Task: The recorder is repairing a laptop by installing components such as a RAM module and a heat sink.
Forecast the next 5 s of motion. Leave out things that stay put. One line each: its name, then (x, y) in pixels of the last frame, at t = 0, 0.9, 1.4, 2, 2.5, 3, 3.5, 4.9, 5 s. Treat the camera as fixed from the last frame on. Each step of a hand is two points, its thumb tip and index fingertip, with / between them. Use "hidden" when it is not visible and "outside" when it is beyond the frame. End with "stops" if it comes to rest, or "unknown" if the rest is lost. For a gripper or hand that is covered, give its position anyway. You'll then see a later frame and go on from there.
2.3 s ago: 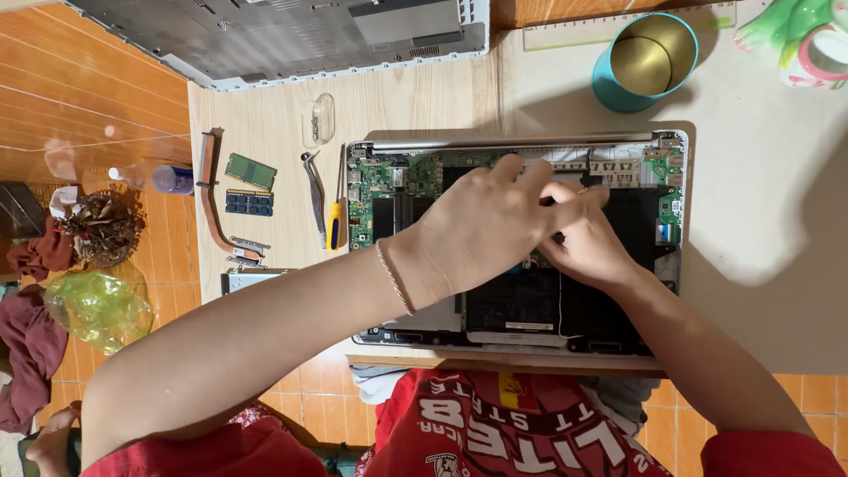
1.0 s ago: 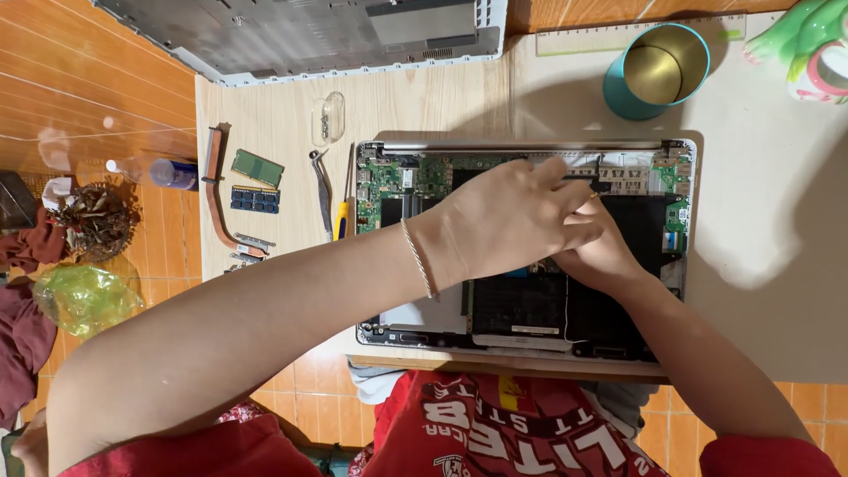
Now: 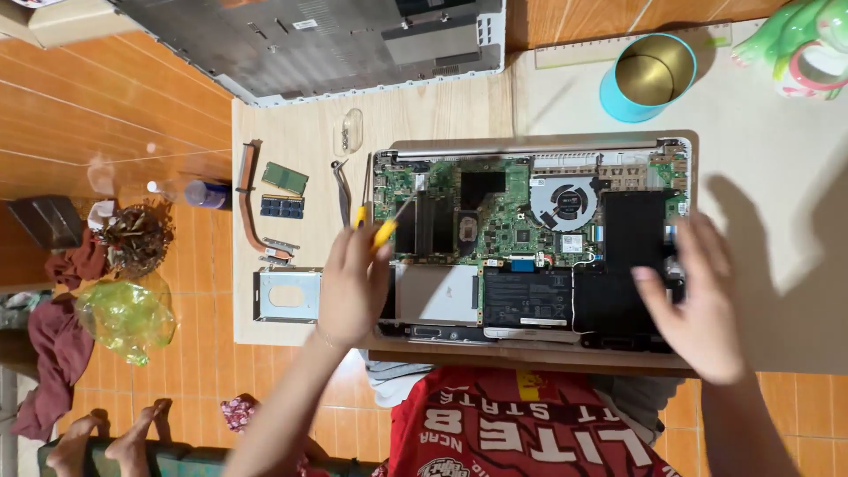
red and yellow screwdriver: (387, 229) (387, 296) (376, 292) (510, 242) (541, 249) (551, 253) (547, 251) (544, 186) (545, 187)
teal tin cup: (648, 77) (648, 77) (655, 79) (624, 167) (626, 185) (619, 191) (614, 191) (726, 84) (724, 76)
left hand: (385, 248)/(377, 226) (391, 303)/(382, 288) (382, 296)/(364, 269) (505, 262)/(489, 242) (543, 260)/(523, 246) (555, 267)/(532, 254) (551, 264)/(529, 252) (541, 194)/(525, 185) (540, 193)/(525, 186)
right hand: (641, 264)/(677, 216) (687, 223)/(717, 186) (617, 122)/(698, 51) (584, 208)/(659, 150) (581, 225)/(659, 181) (580, 231)/(655, 184) (577, 230)/(652, 183) (688, 123)/(754, 87) (686, 120)/(742, 85)

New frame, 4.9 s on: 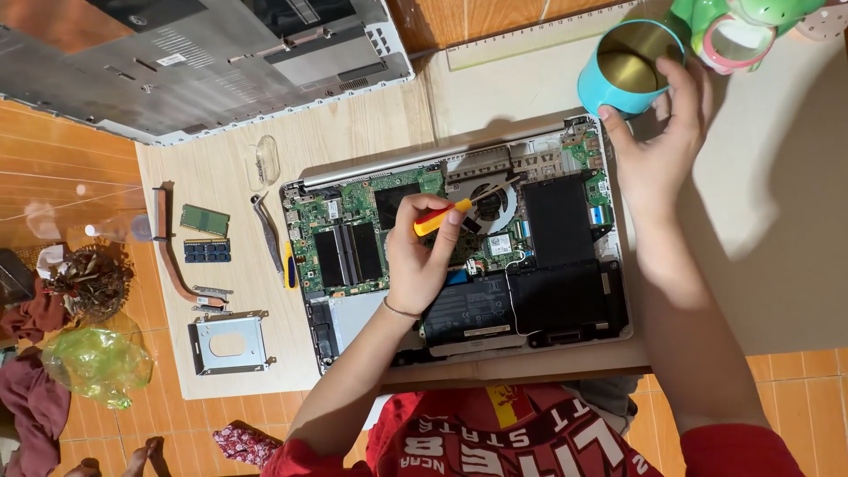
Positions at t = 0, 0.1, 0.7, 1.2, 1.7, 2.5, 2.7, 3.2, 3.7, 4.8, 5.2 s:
red and yellow screwdriver: (461, 205) (462, 206) (453, 204) (453, 203) (447, 201) (420, 203) (424, 205) (460, 204) (477, 175) (480, 174) (490, 173)
left hand: (458, 214)/(442, 206) (456, 213)/(442, 207) (447, 212)/(435, 205) (445, 208)/(435, 203) (440, 208)/(430, 203) (409, 211)/(399, 206) (412, 213)/(403, 207) (463, 202)/(438, 198) (498, 167)/(469, 166) (502, 165)/(473, 164) (508, 166)/(476, 165)
right hand: (604, 112)/(661, 67) (602, 108)/(650, 66) (557, 163)/(541, 151) (548, 179)/(530, 173) (539, 189)/(518, 181) (545, 189)/(526, 176) stops

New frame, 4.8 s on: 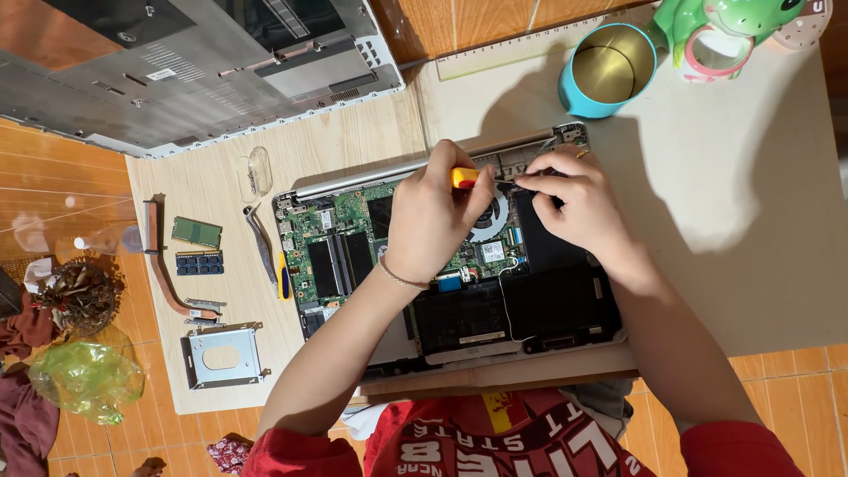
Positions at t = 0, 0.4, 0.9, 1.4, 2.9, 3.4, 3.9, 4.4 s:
red and yellow screwdriver: (473, 179) (482, 178) (449, 187) (415, 196) (457, 189) (464, 187) (495, 188) hidden
left hand: (494, 170)/(465, 169) (500, 171)/(469, 170) (524, 176)/(532, 159) (415, 209)/(405, 193) (477, 186)/(465, 178) (485, 182)/(469, 179) (507, 190)/(496, 178) (532, 177)/(537, 174)
right hand: (538, 190)/(519, 182) (537, 188)/(520, 181) (536, 188)/(534, 180) (536, 190)/(517, 177) (525, 179)/(513, 170) (526, 181)/(510, 170) (528, 182)/(514, 171) (513, 189)/(519, 166)

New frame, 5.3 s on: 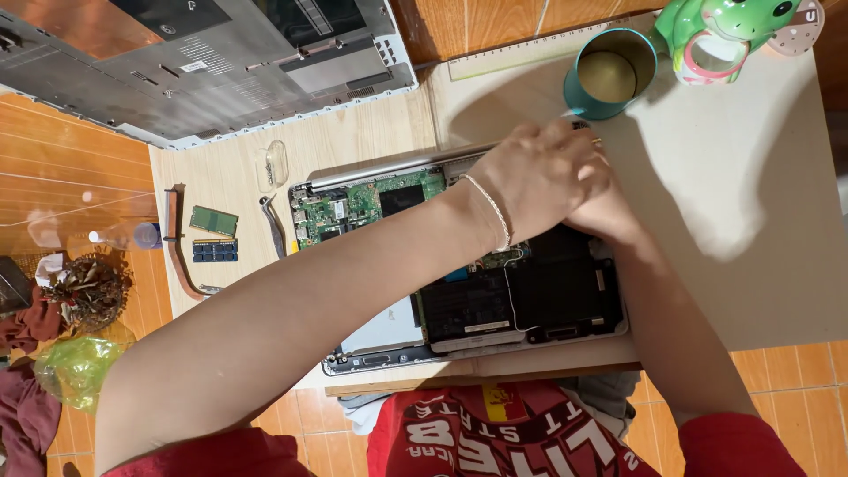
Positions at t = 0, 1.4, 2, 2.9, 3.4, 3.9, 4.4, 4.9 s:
red and yellow screwdriver: hidden hidden hidden hidden (300, 308) (277, 301) stops
open laptop: (456, 248) (456, 248) (456, 248) (456, 248) (456, 248) (452, 260) (474, 246) (459, 252)
left hand: (559, 183)/(577, 160) (516, 210)/(532, 204) (511, 195)/(512, 187) (442, 210)/(462, 183) (305, 310)/(296, 298) (333, 314)/(308, 296) (245, 285)/(239, 278) (184, 247)/(174, 252)
right hand: (538, 183)/(542, 159) (538, 196)/(540, 165) (548, 193)/(546, 184) (551, 189)/(532, 171) (585, 266)/(596, 229) (576, 281)/(599, 252) (605, 280)/(626, 254) (626, 283)/(623, 261)

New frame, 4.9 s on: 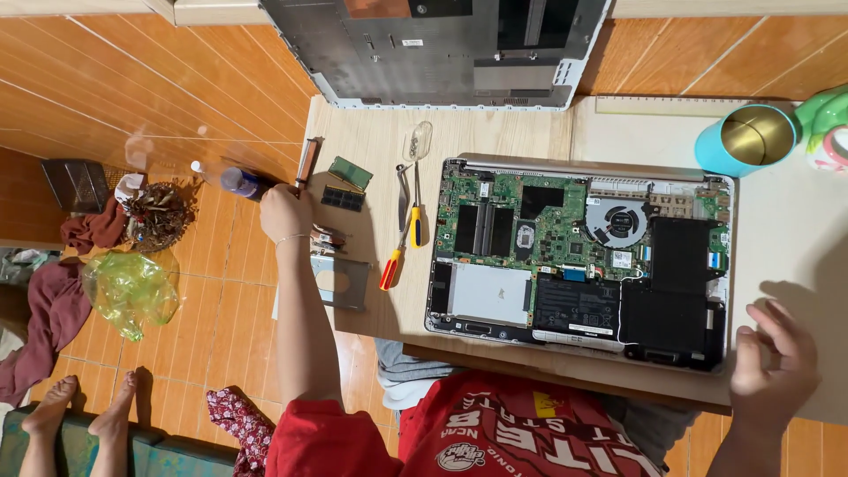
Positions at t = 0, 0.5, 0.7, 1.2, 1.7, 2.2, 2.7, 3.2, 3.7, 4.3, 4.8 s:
copper heat sink pipe: (301, 186) (378, 159) (556, 187) (597, 209) (583, 227) (573, 230) (583, 219) (567, 190) (569, 193) stops
left hand: (306, 192)/(295, 194) (373, 170)/(379, 161) (547, 200)/(555, 192) (564, 205)/(585, 197) (538, 183)/(561, 163) (483, 183)/(505, 173) (654, 134)/(647, 136) (524, 226)/(524, 209) (527, 227)/(525, 211) (529, 227)/(528, 214) (533, 229)/(530, 214)
right hand: (746, 336)/(750, 314) (743, 265)/(747, 244) (703, 215)/(697, 151) (649, 230)/(666, 205) (664, 232)/(684, 212) (658, 221)/(657, 211) (674, 222)/(671, 210) (710, 186)/(714, 163) (675, 202)/(676, 189) (673, 207)/(667, 192) (678, 209)/(668, 192)

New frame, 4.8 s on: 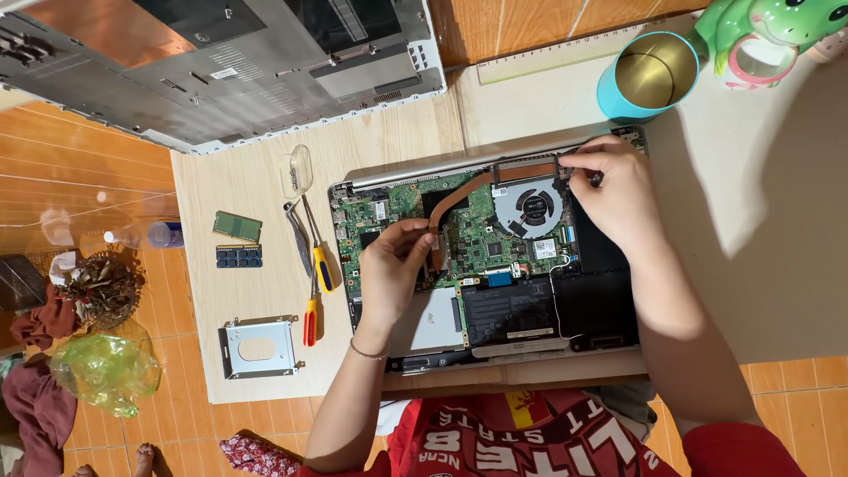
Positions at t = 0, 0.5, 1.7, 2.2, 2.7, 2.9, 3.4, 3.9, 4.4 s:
copper heat sink pipe: (466, 188) (465, 189) (468, 193) (463, 199) stops
narrow green connector board: (458, 315) (458, 315) (458, 315) (458, 315) (458, 315) (458, 315) (459, 316) (465, 306) (280, 257)
left hand: (432, 238)/(426, 223) (429, 239)/(421, 229) (480, 306)/(451, 271) (406, 265)/(407, 245) (437, 230)/(429, 214) (426, 248)/(428, 228) (456, 336)/(436, 340) (462, 321)/(450, 320) (274, 260)/(268, 254)
right hand: (576, 174)/(561, 159) (528, 223)/(516, 186) (513, 227)/(508, 183) stops

